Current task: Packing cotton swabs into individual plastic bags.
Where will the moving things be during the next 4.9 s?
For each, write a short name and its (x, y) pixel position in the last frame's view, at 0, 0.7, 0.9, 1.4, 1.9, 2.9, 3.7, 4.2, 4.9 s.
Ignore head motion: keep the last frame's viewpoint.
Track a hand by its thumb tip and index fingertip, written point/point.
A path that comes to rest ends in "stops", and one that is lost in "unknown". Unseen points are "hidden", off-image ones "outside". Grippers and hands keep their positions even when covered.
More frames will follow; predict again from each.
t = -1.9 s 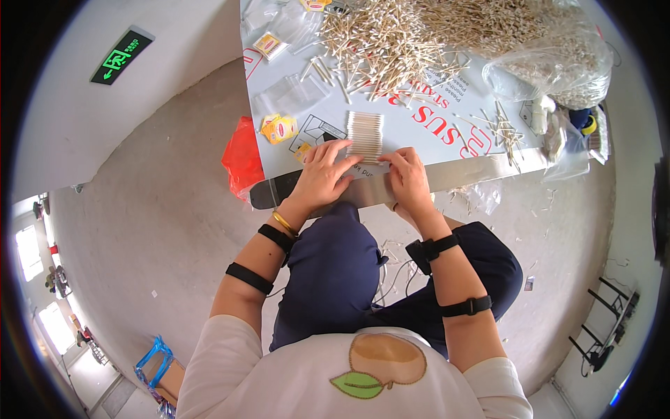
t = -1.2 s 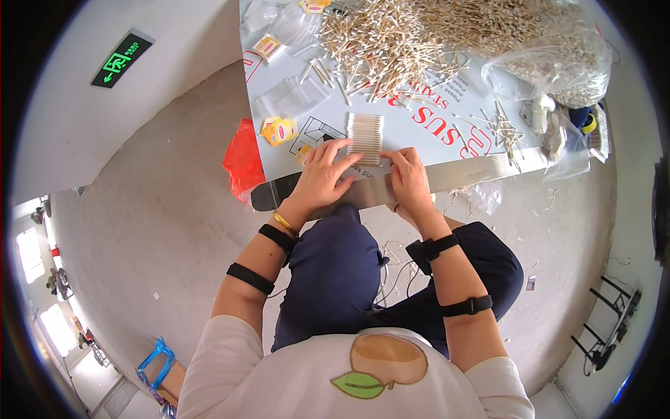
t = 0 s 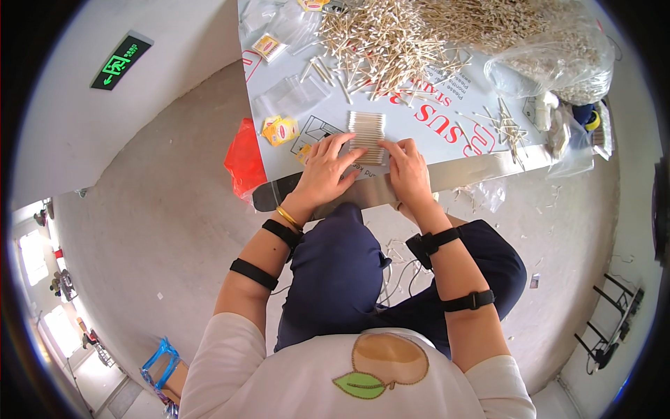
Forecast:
bunch of aligned cotton swabs: (367, 153) (367, 153) (367, 153) (369, 153) (368, 152) (367, 152) (365, 153) (365, 153) (344, 164)
left hand: (354, 172)/(366, 150) (361, 160)/(367, 138) (361, 159)/(366, 138) (361, 162)/(364, 138) (352, 159)/(356, 136) (351, 156)/(358, 138) (304, 155)/(310, 140) (301, 157)/(308, 145) (272, 171)/(276, 151)
right hand: (393, 160)/(382, 142) (392, 160)/(381, 145) (392, 160)/(381, 144) (390, 156)/(379, 138) (404, 160)/(398, 148) (370, 169)/(372, 163) (351, 177)/(363, 137) (351, 177)/(363, 137) (333, 191)/(341, 150)

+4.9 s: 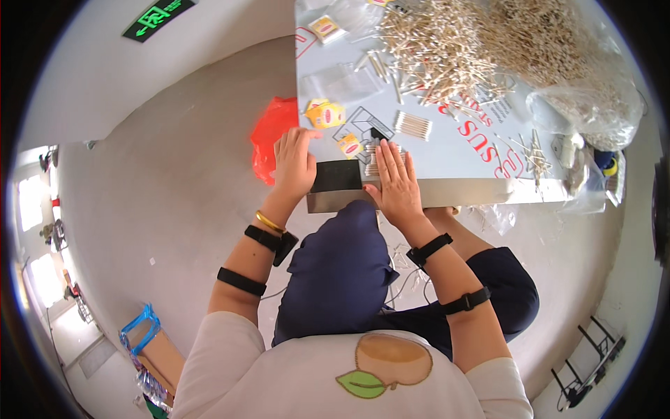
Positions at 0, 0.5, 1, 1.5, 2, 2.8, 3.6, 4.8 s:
bunch of aligned cotton swabs: (382, 161) (367, 166) (360, 168) (352, 170) (348, 170) (340, 171) stops
yellow paper label: (351, 145) (351, 145) (351, 145) (342, 139) (303, 166) (338, 168) (336, 170) (348, 168)
left hand: (308, 154)/(317, 135) (330, 177)/(333, 152) (317, 161)/(317, 138) (336, 142)/(329, 132) (297, 167)/(292, 158) (332, 163)/(327, 158) (334, 192)/(322, 153) (318, 192)/(309, 173)
right hand: (365, 185)/(381, 147) (350, 191)/(364, 151) unknown

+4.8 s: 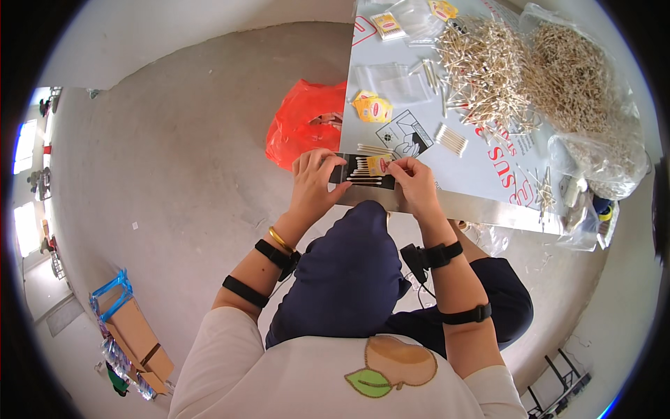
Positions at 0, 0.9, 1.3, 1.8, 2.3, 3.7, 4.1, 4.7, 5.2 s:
yellow paper label: (379, 166) (373, 164) (373, 167) (375, 168) (372, 167) (371, 166) (370, 166) stops
small clear plastic bag: hidden hidden hidden (324, 165) (324, 165) (324, 165) (333, 166) (332, 167) (340, 168)
left hand: (346, 184)/(342, 163) (360, 185)/(354, 155) (362, 183)/(355, 151) (379, 191)/(379, 147) (370, 185)/(365, 140) (355, 155)/(352, 120) (326, 153)/(325, 144) (333, 149)/(328, 156) (347, 174)/(341, 153)
right hand: (389, 166)/(388, 168) (389, 154)/(376, 143) (387, 164)/(372, 153) (394, 163)/(387, 139) (382, 166)/(374, 141) (386, 165)/(383, 136) (361, 189)/(376, 149) (355, 191)/(370, 150) (355, 190)/(371, 149)

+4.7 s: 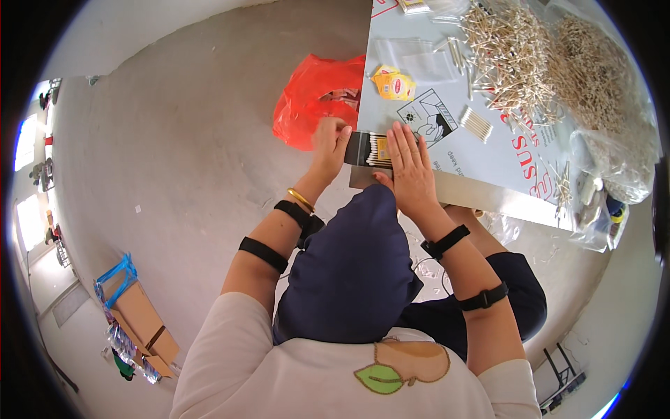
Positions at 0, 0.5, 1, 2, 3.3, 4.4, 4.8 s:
bunch of aligned cotton swabs: (385, 151) (387, 150) (385, 150) (375, 149) (362, 148) stops
yellow paper label: (385, 149) (387, 148) (386, 148) (375, 148) (364, 147) stops
left hand: (351, 127)/(346, 134) (367, 155)/(361, 132) (354, 166)/(366, 133) (353, 166)/(362, 131) (340, 130)/(338, 147) (333, 129)/(335, 144) (342, 136)/(338, 143)
right hand: (374, 173)/(392, 130) (375, 172)/(393, 129) (374, 172)/(393, 129) (361, 176)/(377, 130) (359, 179)/(386, 132) (360, 174)/(384, 131) (385, 158)/(398, 121)

